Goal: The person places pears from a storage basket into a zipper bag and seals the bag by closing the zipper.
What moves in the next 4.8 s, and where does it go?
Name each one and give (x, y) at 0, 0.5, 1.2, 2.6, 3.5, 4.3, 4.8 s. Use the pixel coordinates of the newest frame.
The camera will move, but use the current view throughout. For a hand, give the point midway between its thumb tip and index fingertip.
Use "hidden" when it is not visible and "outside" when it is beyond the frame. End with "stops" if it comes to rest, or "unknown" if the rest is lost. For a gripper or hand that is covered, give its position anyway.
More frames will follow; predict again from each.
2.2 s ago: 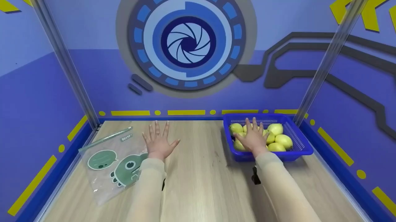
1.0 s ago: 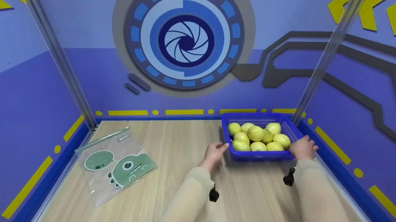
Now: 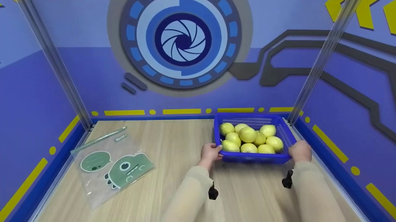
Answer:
blue plastic basket: (254, 138) (244, 138) (228, 140) (216, 144) stops
clear zipper bag with green dinosaur: (110, 166) (110, 166) (110, 166) (110, 166) (112, 166) (126, 173) (128, 173)
left hand: (222, 148) (210, 147) (194, 151) (181, 158) (141, 164) (131, 184) (136, 181)

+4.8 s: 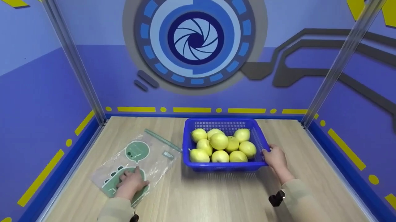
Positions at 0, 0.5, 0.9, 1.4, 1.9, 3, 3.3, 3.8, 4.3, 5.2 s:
clear zipper bag with green dinosaur: (137, 168) (137, 172) (136, 176) (136, 176) (134, 175) (132, 172) (132, 172) (133, 173) (135, 172) (141, 172)
right hand: (269, 149) (269, 149) (269, 149) (269, 149) (270, 149) (269, 149) (269, 149) (269, 149) (246, 138) (179, 151)

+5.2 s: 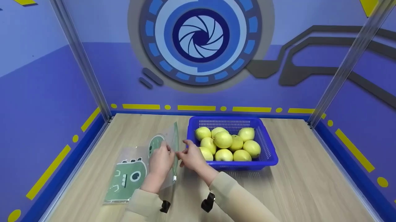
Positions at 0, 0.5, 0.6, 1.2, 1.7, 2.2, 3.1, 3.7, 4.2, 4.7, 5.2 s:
yellow pear: (223, 139) (223, 139) (223, 139) (223, 139) (223, 139) (223, 139) (220, 139) (220, 135) (215, 135) (188, 142) (177, 150)
left hand: (173, 152) (157, 145) (152, 144) (162, 148) (168, 148) stops
right hand: (183, 148) (183, 155) (183, 156) (183, 156) (183, 152) (200, 140) (220, 141) (219, 137) (214, 135) (189, 140) (176, 148)

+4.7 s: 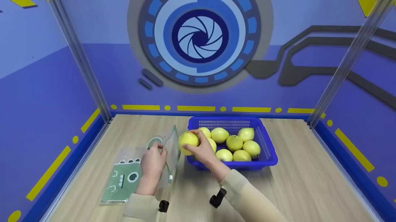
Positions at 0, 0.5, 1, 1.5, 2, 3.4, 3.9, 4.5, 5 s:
yellow pear: (188, 142) (176, 151) (174, 156) (168, 170) (169, 166) stops
yellow pear: (203, 154) (203, 154) (203, 154) (203, 154) (203, 154) (202, 153) (202, 150) (198, 145) (178, 155)
right hand: (189, 140) (176, 148) (176, 156) (177, 156) (196, 141) (199, 154) (201, 147) (199, 140) (179, 149)

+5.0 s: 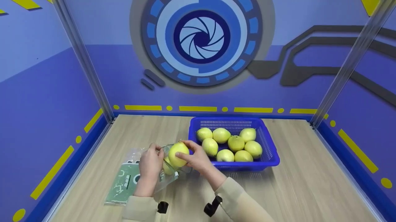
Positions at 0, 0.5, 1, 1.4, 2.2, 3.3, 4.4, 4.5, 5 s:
yellow pear: (179, 155) (172, 161) (170, 165) stops
yellow pear: (225, 156) (225, 156) (225, 156) (225, 156) (225, 156) (223, 156) (222, 151) (222, 149) (219, 142)
right hand: (181, 149) (173, 157) (173, 159) (189, 149) (219, 143) (220, 157) (220, 151) (220, 149) (219, 140)

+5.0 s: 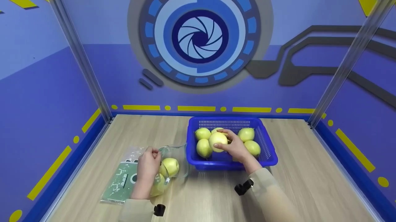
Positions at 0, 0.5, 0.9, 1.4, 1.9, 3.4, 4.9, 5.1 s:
yellow pear: (218, 142) (200, 148) (180, 158) (169, 160) stops
right hand: (218, 140) (200, 145) (180, 155) (170, 159) (170, 167) (202, 147) unknown

